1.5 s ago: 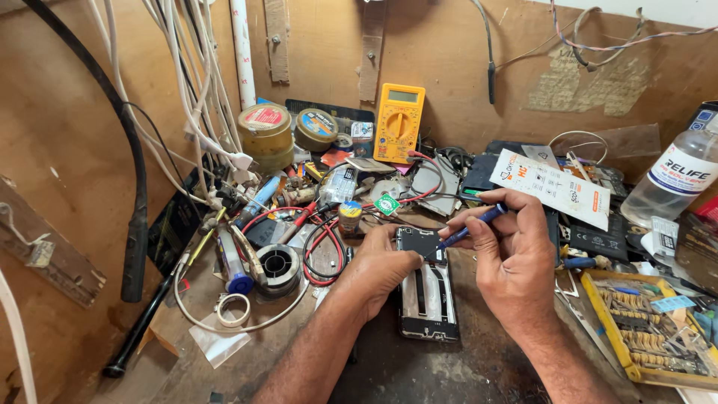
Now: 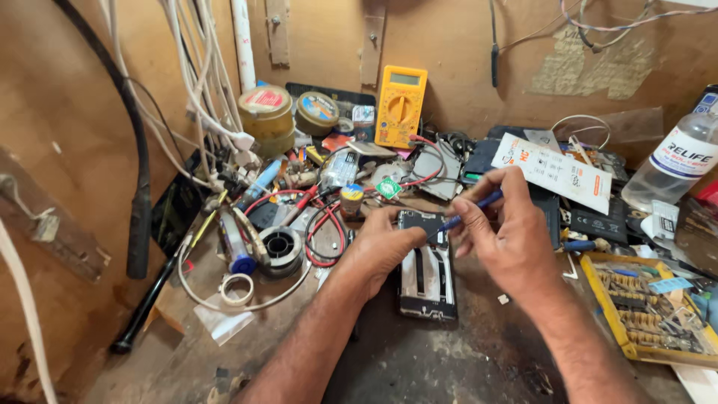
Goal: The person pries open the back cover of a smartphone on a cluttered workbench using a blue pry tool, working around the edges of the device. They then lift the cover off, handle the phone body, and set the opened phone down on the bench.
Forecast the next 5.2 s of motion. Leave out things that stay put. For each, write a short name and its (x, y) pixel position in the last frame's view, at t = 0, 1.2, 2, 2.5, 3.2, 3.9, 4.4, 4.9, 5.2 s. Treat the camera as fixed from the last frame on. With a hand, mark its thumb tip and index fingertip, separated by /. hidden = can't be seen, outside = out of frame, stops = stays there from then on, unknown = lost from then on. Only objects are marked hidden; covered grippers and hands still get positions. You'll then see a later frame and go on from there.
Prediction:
opened smartphone body: (426, 267) (428, 267) (415, 260) (408, 264) (415, 263) (428, 264) (438, 277) (438, 286) (438, 286)
blue screwdriver pry tool: (469, 211) (463, 198) (527, 186) (464, 228) (483, 216) (474, 217) (484, 213) (462, 230) (462, 232)
left hand: (422, 236)/(424, 221) (429, 234)/(435, 220) (419, 228)/(416, 213) (409, 220)/(397, 208) (387, 194)/(407, 206) (397, 197)/(423, 208) (440, 250)/(453, 232) (446, 256)/(455, 244) (444, 256)/(452, 246)
right hand: (457, 203)/(473, 194) (439, 202)/(461, 191) (535, 168)/(540, 158) (444, 232)/(459, 227) (465, 217)/(468, 220) (451, 219)/(456, 221) (457, 218)/(461, 217) (446, 237)/(447, 230) (444, 239)/(443, 234)

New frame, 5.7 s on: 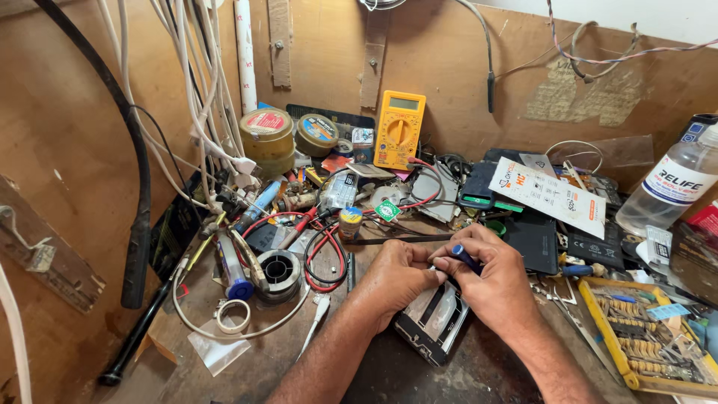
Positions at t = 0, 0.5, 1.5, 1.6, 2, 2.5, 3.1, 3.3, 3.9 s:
opened smartphone body: (439, 309) (439, 307) (431, 292) stops
blue screwdriver pry tool: (466, 257) (471, 256) (510, 226) (502, 228) (480, 241) (474, 243) (472, 244) stops
left hand: (444, 279)/(453, 267) (446, 278)/(449, 265) (430, 264)/(438, 254) stops
right hand: (443, 264)/(439, 257) (447, 258)/(449, 253) (511, 223)/(514, 214) (502, 226)/(512, 216) (474, 242)/(497, 209) (466, 246)/(487, 214) (465, 246)/(485, 214) (466, 245)/(486, 215) (460, 243)/(477, 217)

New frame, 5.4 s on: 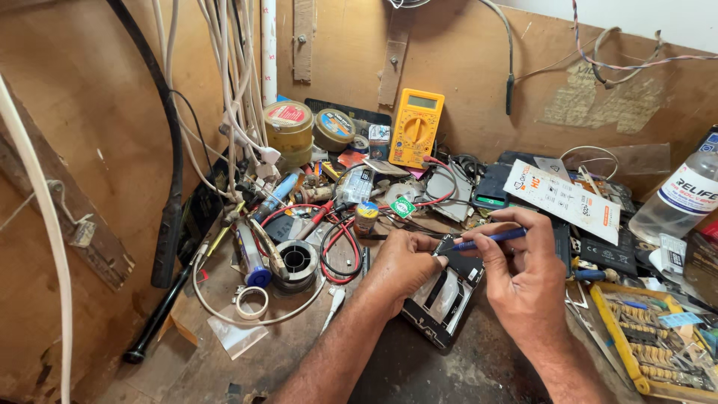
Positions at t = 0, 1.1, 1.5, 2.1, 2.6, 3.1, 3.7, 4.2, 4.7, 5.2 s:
opened smartphone body: (444, 293) (443, 293) (443, 295) (444, 295) (446, 299) (446, 287) (446, 261) (448, 263) (460, 265) (458, 263)
blue screwdriver pry tool: (485, 239) (466, 221) (464, 220) (466, 217) (483, 223) (545, 262) (501, 270) (502, 288) stops
black phone back cover: (561, 245) (561, 245) (561, 245) (561, 245) (561, 245) (561, 245) (561, 245) (543, 245) (577, 254) (590, 281)
left hand: (445, 262)/(446, 250) (446, 262)/(448, 254) (444, 262)/(448, 254) (448, 264)/(439, 248) (452, 266)/(443, 255) (440, 255)/(439, 245) (421, 229)/(425, 226) (429, 230)/(429, 231) (431, 239)/(430, 238) (432, 238)/(428, 237)
right hand: (478, 238)/(496, 217) (449, 220)/(467, 203) (451, 221)/(464, 200) (449, 219)/(468, 209) (451, 215)/(478, 210) (526, 249)/(542, 247) (491, 263)/(498, 257) (547, 252)/(577, 248) (607, 253)/(625, 255) (628, 283)/(633, 284)

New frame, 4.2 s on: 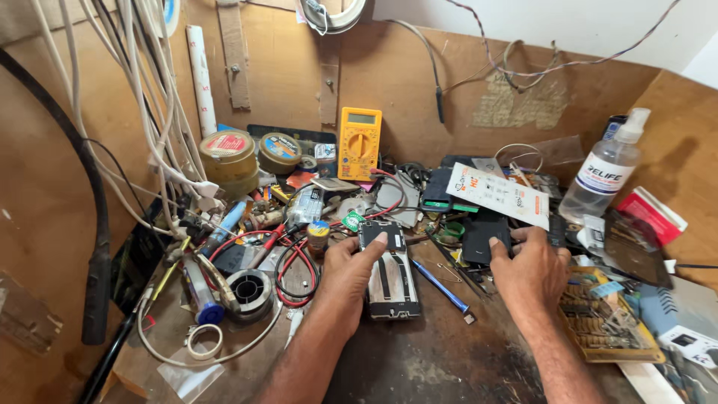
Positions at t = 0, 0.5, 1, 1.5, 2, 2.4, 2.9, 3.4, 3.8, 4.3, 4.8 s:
opened smartphone body: (388, 270) (400, 271) (399, 269) (396, 274) (401, 284) stops
black phone back cover: (485, 239) (512, 244) (525, 267) (520, 280) (493, 246) (439, 252) (431, 250) (432, 257) stops
left hand: (382, 239)/(384, 239) (385, 247)/(386, 247) (386, 246)/(384, 245) (384, 248)/(375, 237) (363, 239)/(346, 215) (389, 220)/(365, 201) (404, 222)/(401, 205) (408, 229)/(400, 215) (410, 232)/(400, 220) stops
right hand: (494, 244)/(519, 236) (542, 238)/(557, 238) (562, 263)/(566, 262) (554, 271)/(555, 268) (527, 242)/(528, 242) (465, 241)/(465, 238) (453, 242)/(449, 241) (452, 247)/(448, 245) stops

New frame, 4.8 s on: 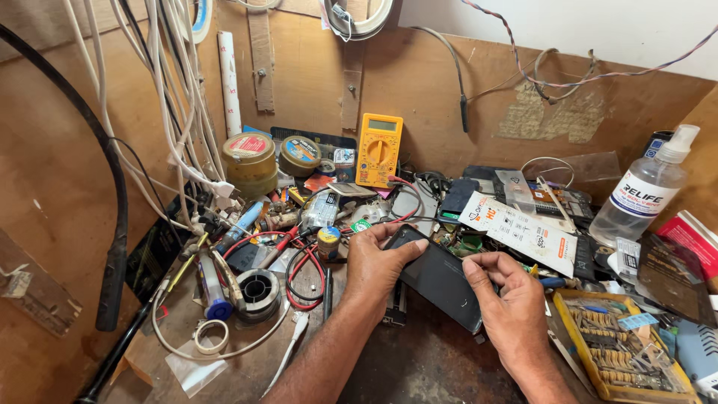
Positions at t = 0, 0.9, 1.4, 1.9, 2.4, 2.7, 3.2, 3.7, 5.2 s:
opened smartphone body: (397, 301) (397, 301) (397, 301) (397, 301) (397, 301) (397, 301) (397, 301) (397, 301) (401, 251)
black phone back cover: (436, 276) (435, 277) (436, 277) (436, 278) (436, 279) (436, 279) (435, 279) (435, 280) (473, 261)
left hand: (424, 245)/(413, 232) (421, 243)/(417, 225) (423, 244)/(417, 226) (424, 246)/(416, 232) (430, 252)/(419, 234) (431, 253)/(419, 238) (431, 254)/(419, 239) (429, 252)/(418, 241) (421, 281)/(382, 234)
right hand: (467, 264)/(463, 264) (466, 263)/(461, 264) (466, 264)/(461, 265) (466, 265)/(461, 266) (466, 265)/(462, 266) (465, 266)/(460, 267) (464, 267)/(460, 268) (463, 266)/(459, 268) (515, 257)/(515, 258)

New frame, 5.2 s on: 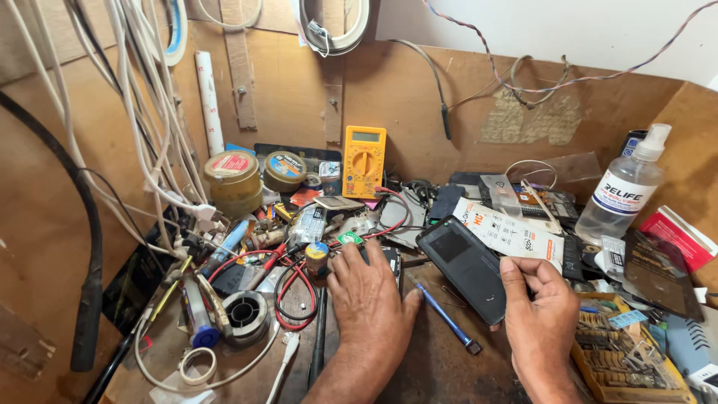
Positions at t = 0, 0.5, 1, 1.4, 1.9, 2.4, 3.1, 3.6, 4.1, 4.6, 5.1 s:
opened smartphone body: (390, 267) (388, 262) (404, 245) (401, 250) (394, 258) (385, 278) (370, 277) (373, 282) (382, 287) (386, 292) (385, 295)
blue screwdriver pry tool: (442, 313) (442, 313) (442, 313) (442, 313) (442, 313) (442, 313) (442, 313) (442, 313) (453, 260) (442, 249) (443, 256)
black phone back cover: (464, 268) (467, 271) (475, 269) (474, 271) (469, 272) (483, 264) (519, 288) (496, 273) stops
left hand: (413, 292)/(372, 246) (400, 278)/(369, 229) (416, 268)/(387, 206) (417, 271)/(379, 215) (412, 272)/(366, 224) (408, 254)/(353, 225) (362, 236)/(343, 223) (365, 241)/(345, 223) (373, 246)/(355, 228) (376, 248)/(359, 232) (379, 253)/(362, 235)
right hand: (505, 262)/(505, 262) (505, 264)/(502, 268) (511, 263)/(509, 264) (510, 265)/(506, 267) (507, 264)/(505, 266) (527, 266)/(524, 268) (559, 282)/(568, 285) (469, 294)/(482, 286) (476, 274)/(487, 277) (454, 246)/(461, 245) (451, 252)/(460, 251)

